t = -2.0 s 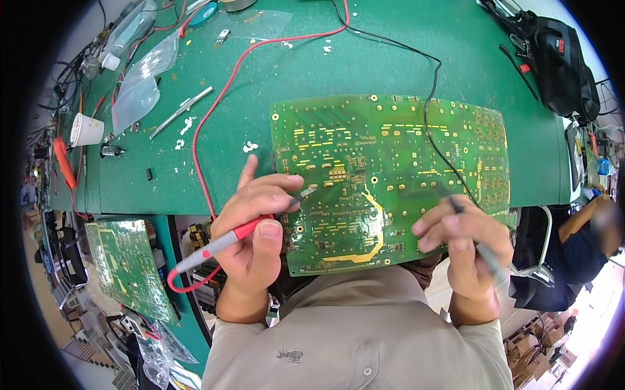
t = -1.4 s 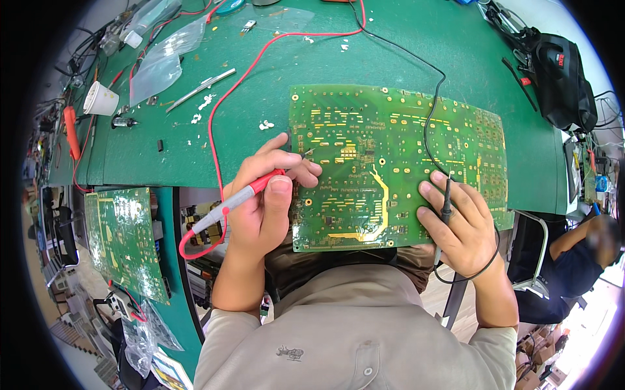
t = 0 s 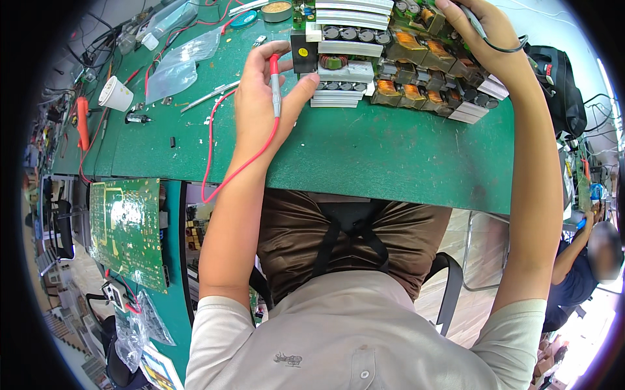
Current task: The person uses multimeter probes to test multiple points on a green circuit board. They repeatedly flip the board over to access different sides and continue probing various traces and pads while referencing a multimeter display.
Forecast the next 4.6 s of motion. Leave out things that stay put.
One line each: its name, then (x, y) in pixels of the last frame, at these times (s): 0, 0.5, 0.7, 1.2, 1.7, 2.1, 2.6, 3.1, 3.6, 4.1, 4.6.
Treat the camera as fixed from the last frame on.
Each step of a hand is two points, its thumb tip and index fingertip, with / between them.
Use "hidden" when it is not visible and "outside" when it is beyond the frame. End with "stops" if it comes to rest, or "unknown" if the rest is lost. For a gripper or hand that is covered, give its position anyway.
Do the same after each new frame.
large green circuit board: (400, 54) (398, 52) (398, 52) (398, 54) (391, 72) (399, 156) (397, 174) (393, 167) (388, 162) (385, 157) (382, 154)
red and gray multimeter probe: (275, 83) (280, 66) (273, 66) (266, 63) (246, 76) (250, 127) (268, 162) (269, 143) (265, 133) (265, 133) (256, 128)
black and gray multimeter probe: (473, 19) (467, 15) (467, 15) (471, 19) (512, 84) (490, 188) (446, 233) (551, 73) (420, 93) (407, 109) (402, 115)
left hand: (321, 77)/(286, 46) (332, 75)/(294, 43) (329, 74)/(302, 42) (315, 69)/(310, 46) (271, 51)/(303, 59) (282, 110)/(309, 111) (298, 158)/(314, 139) (306, 137)/(321, 118) (298, 137)/(303, 126) (302, 144)/(302, 129) (293, 133)/(292, 120)
right hand: (442, 3)/(441, 5) outside/(437, 4) outside/(438, 3) (443, 5)/(441, 7) (476, 74)/(477, 73) (446, 215)/(459, 183) (413, 244)/(426, 223) (567, 65)/(538, 49) (400, 104)/(392, 99) (391, 115)/(387, 117) (392, 121)/(381, 119)

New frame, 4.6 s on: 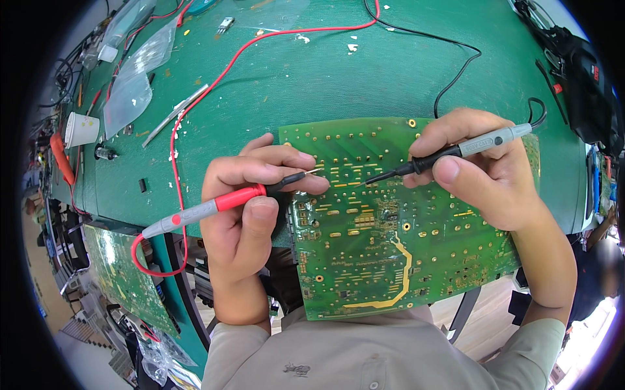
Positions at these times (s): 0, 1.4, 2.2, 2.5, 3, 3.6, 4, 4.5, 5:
black and gray multimeter probe: (451, 153) (450, 156) (443, 172) (450, 163) (462, 153) (449, 160) (432, 179) (426, 184) (441, 166)
left hand: (276, 208)/(275, 169) (270, 217)/(270, 178) (285, 212)/(282, 180) (280, 215)/(278, 176) (280, 212)/(278, 178) (279, 215)/(277, 176) (273, 215)/(272, 174) (283, 212)/(281, 179) (282, 206)/(281, 177)
right hand: (436, 166)/(417, 150) (437, 169)/(416, 147) (422, 192)/(409, 170) (431, 180)/(419, 165) (444, 167)/(429, 159) (427, 183)/(413, 162) (416, 205)/(396, 175) (410, 200)/(393, 175) (421, 184)/(406, 169)

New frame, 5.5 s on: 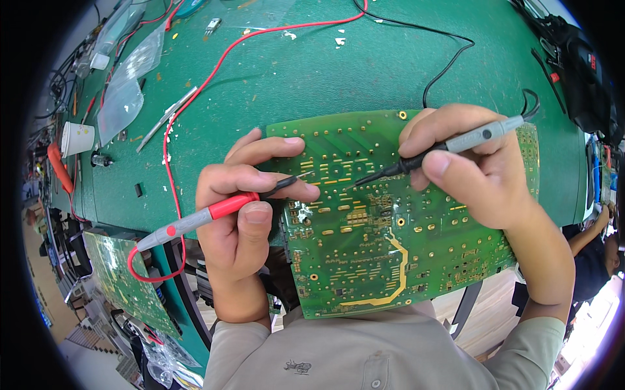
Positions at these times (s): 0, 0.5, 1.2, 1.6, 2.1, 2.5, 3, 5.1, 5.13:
red and gray multimeter probe: (212, 213) (212, 212) (207, 213) (219, 211) (213, 208) (214, 210) (231, 227) (238, 228) (235, 224)
black and gray multimeter probe: (440, 148) (450, 140) (442, 150) (440, 166) (420, 165) (413, 163) (401, 148) (380, 140) (373, 139)
left hand: (268, 209)/(266, 177) (265, 217)/(263, 176) (265, 213)/(265, 179) (277, 210)/(282, 194) (268, 208)/(276, 191) (270, 211)/(278, 193) (290, 221)/(292, 202) (289, 207)/(301, 197) (288, 206)/(300, 195)
right hand: (429, 162)/(410, 151) (435, 155)/(418, 149) (443, 164)/(410, 150) (412, 183)/(404, 162) (390, 186)/(380, 167) (382, 185)/(374, 167) (369, 177)/(367, 168) (353, 166)/(361, 164) (353, 164)/(361, 162)

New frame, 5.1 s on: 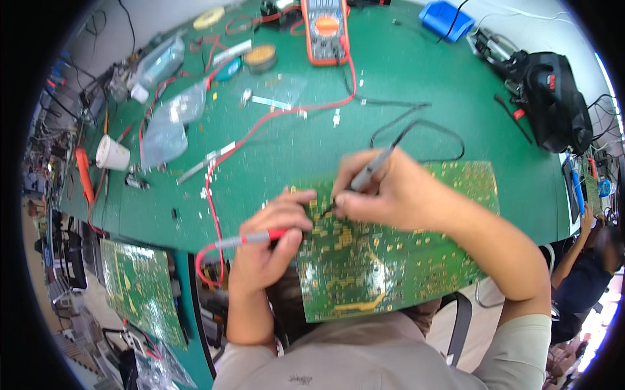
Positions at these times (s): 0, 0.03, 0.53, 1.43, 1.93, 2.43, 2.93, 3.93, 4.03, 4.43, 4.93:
red and gray multimeter probe: (262, 236) (260, 232) (265, 233) (279, 229) (278, 237) (274, 241) (271, 242) (285, 241) (283, 239) (258, 216) (216, 238)
black and gray multimeter probe: (362, 177) (358, 177) (366, 172) (360, 174) (360, 176) (363, 171) (360, 171) (356, 171) (358, 172) (321, 142) (277, 161)
left hand: (300, 223)/(309, 217) (300, 222)/(308, 217) (305, 229)/(313, 218) (315, 224)/(321, 214) (312, 225)/(317, 218) (315, 228)/(321, 218) (313, 228)/(318, 218) (320, 225)/(325, 217) (315, 225)/(320, 217) (279, 207)/(289, 195) (278, 214)/(285, 203)
right hand: (345, 195)/(351, 194) (345, 193)/(351, 193) (348, 190)/(359, 194) (343, 193)/(351, 197) (342, 192)/(348, 192) (346, 194)/(348, 192) (344, 194)/(347, 193) (338, 190)/(342, 191) (338, 191)/(343, 192) (300, 188)/(307, 183) (308, 189)/(311, 174)

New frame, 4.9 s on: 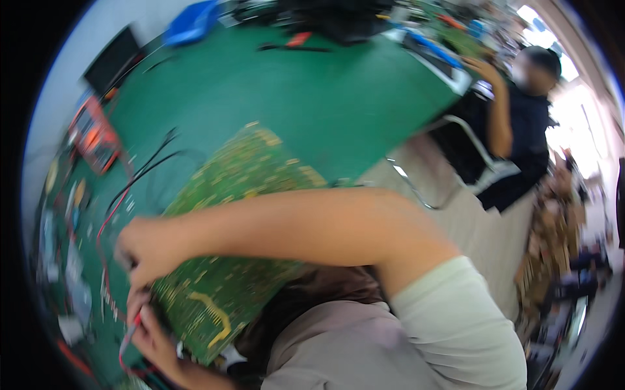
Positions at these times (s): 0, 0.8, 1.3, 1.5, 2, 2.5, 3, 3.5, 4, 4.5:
red and gray multimeter probe: (133, 328) (148, 302) (156, 300) (155, 300) (153, 302) (160, 308) (160, 299) (161, 297) (164, 299) (166, 302)
black and gray multimeter probe: (126, 257) (166, 200) (189, 209) (190, 208) (185, 208) (183, 206) (185, 211) (183, 209) stops
left hand: (157, 289)/(159, 277) (164, 282)/(166, 270) (173, 281)/(173, 269) (173, 281)/(173, 269) (169, 284)/(171, 271) (175, 284)/(174, 275) stops
right hand: (153, 262)/(156, 248) (164, 218)/(169, 219) (181, 227)/(188, 226) (181, 228)/(189, 227) (180, 231)/(188, 229) (179, 235)/(188, 231) (181, 236)/(190, 232) (179, 233)/(189, 231) stops

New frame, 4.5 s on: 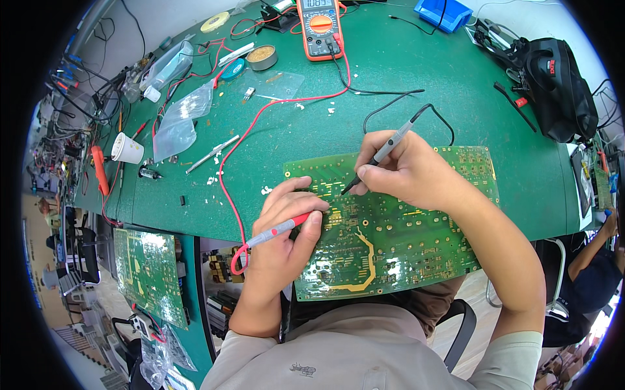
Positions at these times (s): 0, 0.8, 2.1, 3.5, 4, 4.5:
red and gray multimeter probe: (287, 225) (294, 239) (302, 218) (293, 227) (300, 233) (306, 218)
black and gray multimeter probe: (378, 157) (376, 154) (372, 155) (395, 159) (386, 151) (380, 156)
left hand: (319, 215)/(324, 206) (326, 221)/(331, 210) (329, 211)/(333, 202) (328, 214)/(330, 204) (333, 217)/(335, 207) (335, 210)/(337, 202)
right hand: (361, 174)/(366, 177) (359, 170)/(361, 175) (357, 170)/(360, 176) (376, 170)/(378, 174) (368, 170)/(374, 174) (365, 175)/(372, 179)

